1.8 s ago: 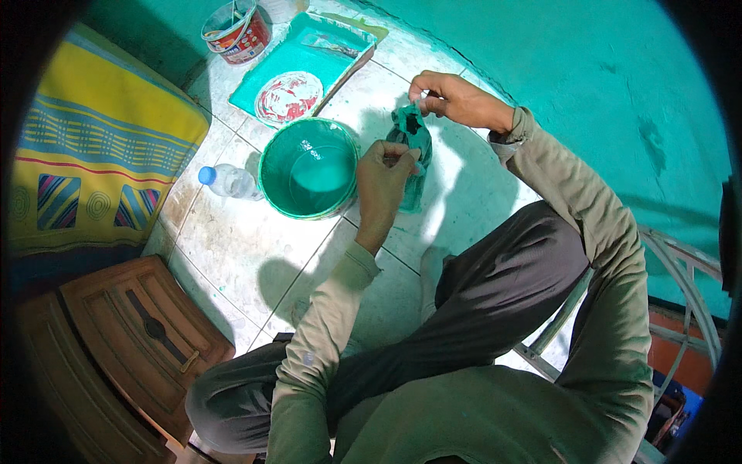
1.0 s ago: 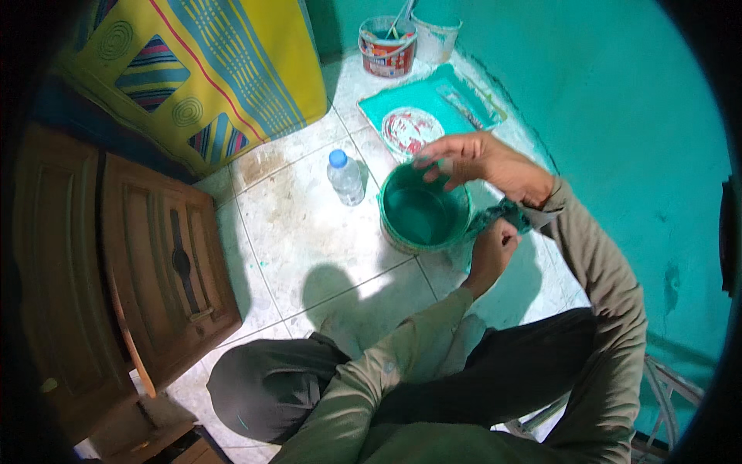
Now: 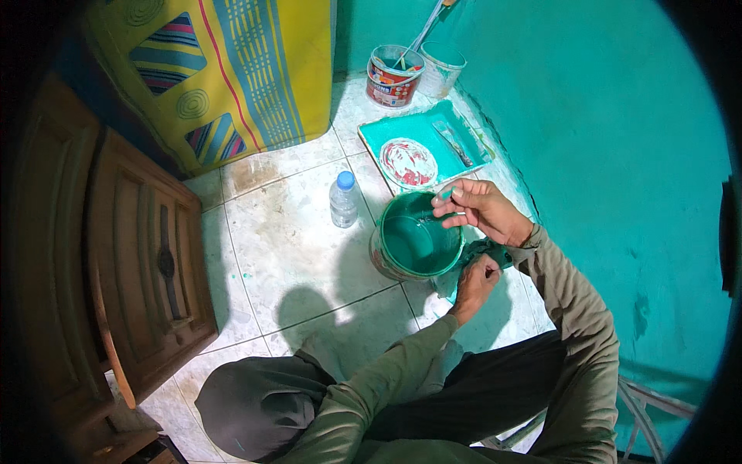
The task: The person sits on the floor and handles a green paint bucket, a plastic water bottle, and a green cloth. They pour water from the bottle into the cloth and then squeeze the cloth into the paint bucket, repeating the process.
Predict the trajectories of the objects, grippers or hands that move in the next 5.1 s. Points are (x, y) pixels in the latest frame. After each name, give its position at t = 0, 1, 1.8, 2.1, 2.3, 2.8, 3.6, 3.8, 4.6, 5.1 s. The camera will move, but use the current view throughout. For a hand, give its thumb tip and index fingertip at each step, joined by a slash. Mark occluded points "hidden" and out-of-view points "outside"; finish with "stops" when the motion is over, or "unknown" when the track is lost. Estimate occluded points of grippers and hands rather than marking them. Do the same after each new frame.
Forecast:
green paint-covered cloth-like bag: (478, 255) (450, 284) (495, 253) (498, 255) stops
clear plastic water bottle: (344, 204) (344, 204) hidden hidden hidden hidden (326, 211) (305, 209) (553, 202) (583, 253)
blue bottle cap: (345, 180) (345, 180) hidden hidden hidden hidden (340, 184) (346, 199) (368, 250) (378, 273)
left hand: (497, 274)/(493, 269) (497, 275)/(490, 267) (493, 272)/(487, 264) (461, 280)/(459, 276) (393, 272)/(393, 268) (348, 212)/(329, 187) (342, 214)/(329, 189) (312, 197)/(297, 181) (594, 218)/(569, 178) (497, 257)/(493, 245)
right hand: (456, 189)/(446, 196) (351, 188)/(350, 166) (328, 194)/(342, 187) (325, 196)/(336, 187) (332, 194)/(343, 187) (329, 202)/(331, 188) (341, 212)/(329, 194) (335, 281)/(326, 266) (523, 253)/(562, 178) (573, 267)/(586, 231)

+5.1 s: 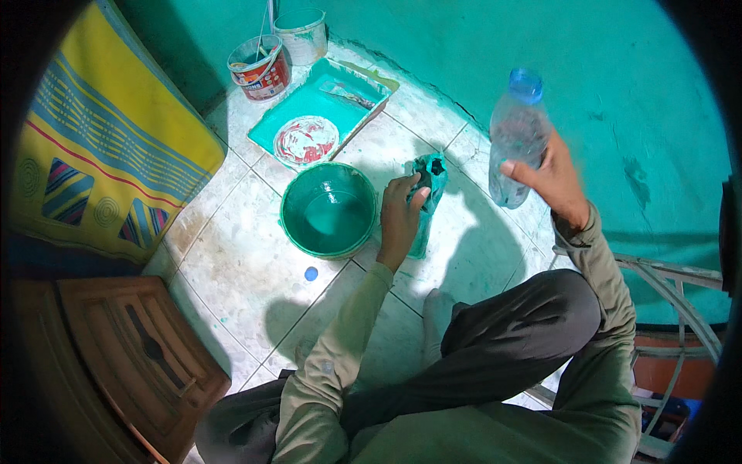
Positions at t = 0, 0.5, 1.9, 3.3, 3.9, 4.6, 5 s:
green paint-covered cloth-like bag: (428, 188) (437, 184) (449, 179) (445, 172) stops
clear plastic water bottle: (517, 144) (493, 192) (513, 200) hidden (522, 185) stops
left hand: (425, 192)/(417, 180) (439, 188)/(429, 187) (465, 197)/(449, 195) stops
right hand: (506, 169)/(509, 116) (484, 211)/(499, 168) (517, 227)/(530, 180) unknown

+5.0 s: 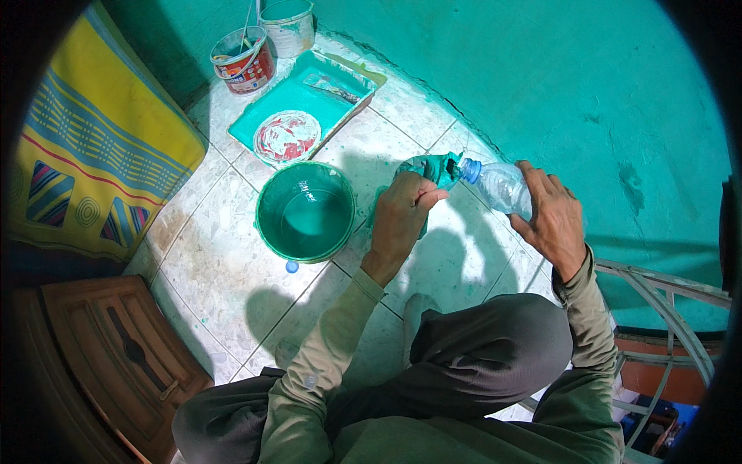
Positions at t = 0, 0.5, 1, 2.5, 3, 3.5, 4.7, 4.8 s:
green paint-covered cloth-like bag: (423, 173) (422, 172) (421, 172) (420, 172) (419, 172) (421, 171) (401, 190) (401, 189)
clear plastic water bottle: (508, 189) (507, 187) (506, 187) (505, 185) (506, 185) (499, 185) (210, 243) (213, 243)
right hand: (521, 220)/(525, 164) (521, 219)/(523, 163) (518, 215)/(522, 162) (521, 214)/(523, 161) (521, 214)/(523, 160) (505, 216)/(517, 164) (216, 261)/(214, 219) (217, 260)/(216, 220)

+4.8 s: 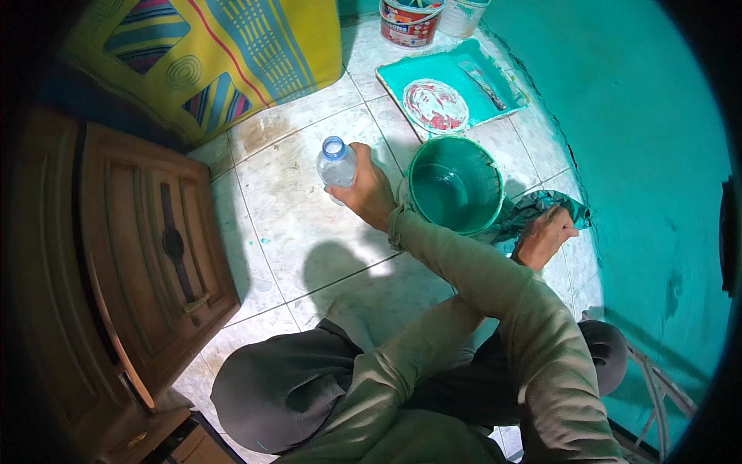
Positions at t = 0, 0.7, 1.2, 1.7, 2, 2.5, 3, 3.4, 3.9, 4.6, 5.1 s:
green paint-covered cloth-like bag: (533, 209) (537, 203) (559, 214) (562, 228) (588, 232) (587, 224) (583, 223) (585, 222) (579, 232) (582, 237) (600, 225)
clear plastic water bottle: (337, 169) (356, 187) stops
left hand: (572, 233)/(563, 225) (562, 227)/(557, 221) (559, 227)/(552, 221) (566, 215)/(563, 209) (589, 206)/(588, 201) (593, 194)/(587, 190) (593, 202)/(589, 195) (588, 205)/(589, 193) (589, 203)/(589, 195) (593, 207)/(595, 200) (623, 195)/(621, 183)
right hand: (330, 189)/(349, 148) (375, 258)/(376, 228) (577, 234)/(576, 205) (593, 214)/(590, 210) (614, 212)/(611, 204) (602, 216)/(611, 198) (592, 204)/(599, 200) (592, 204)/(598, 195) (606, 217)/(612, 207) (605, 213)/(609, 207) (644, 205)/(648, 190)

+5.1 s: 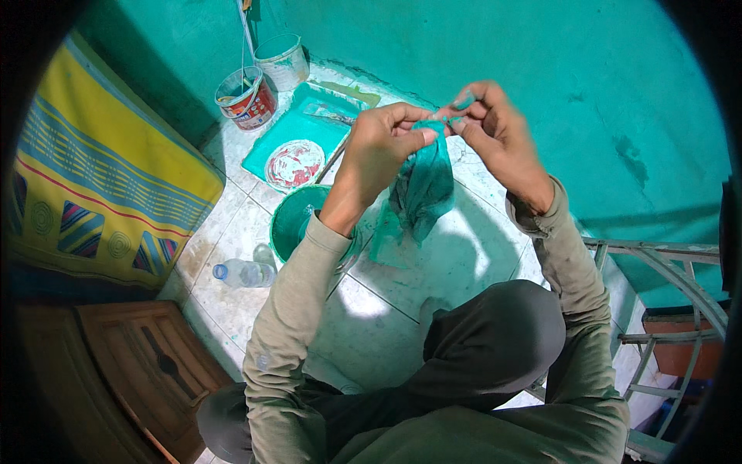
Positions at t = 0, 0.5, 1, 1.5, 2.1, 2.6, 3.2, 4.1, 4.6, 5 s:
green paint-covered cloth-like bag: (422, 181) (422, 135) (418, 91) (459, 123) (415, 131) (409, 136) (402, 159) (403, 159) (404, 155) (424, 119)
left hand: (430, 132)/(426, 122) (417, 81)/(412, 71) (389, 13)/(387, 4) (354, 134)/(346, 125) (332, 136)/(330, 129) (368, 93)/(363, 83) (363, 113)/(360, 104) (389, 110)/(388, 103) (408, 100)/(404, 92) (489, 172)/(501, 167)
right hand: (456, 122)/(453, 102) (451, 169)/(408, 169) (433, 166)/(410, 161) (517, 111)/(501, 111) (485, 120)/(473, 120) (453, 155)/(425, 151) (413, 182)/(410, 162) (427, 148)/(412, 143) (432, 153)/(396, 149) (471, 127)/(420, 115)

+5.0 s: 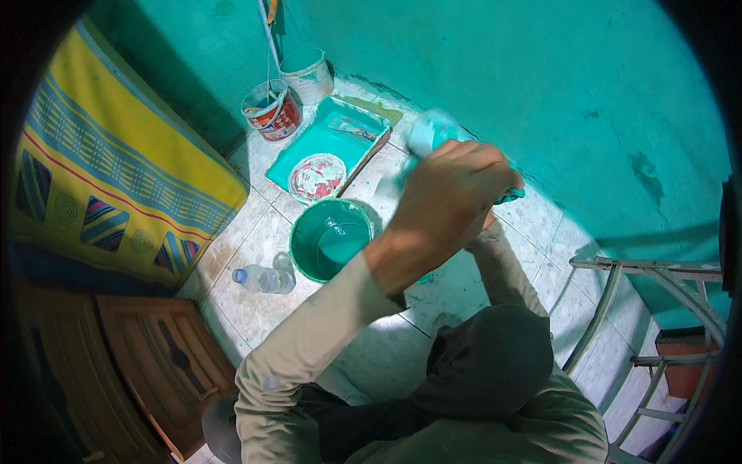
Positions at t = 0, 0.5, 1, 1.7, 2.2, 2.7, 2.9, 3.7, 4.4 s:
green paint-covered cloth-like bag: (435, 139) (490, 131) (470, 123) (444, 159) (405, 165) (402, 167) (398, 164) (403, 132) (417, 142)
left hand: (494, 193)/(505, 188) (475, 214)/(492, 207) (452, 199)/(467, 191) (427, 129)/(439, 119) (409, 105)/(414, 95) (388, 111)/(388, 101) (380, 105)/(381, 96) (361, 54)/(364, 56) (376, 79)/(377, 79)
right hand: (483, 146)/(433, 134) (505, 117)/(459, 100) (492, 106)/(456, 93) (464, 132)/(439, 130) (407, 151)/(402, 145) (411, 150)/(403, 144) (408, 161)/(398, 139) (425, 169)/(411, 151) (423, 196)/(417, 180)

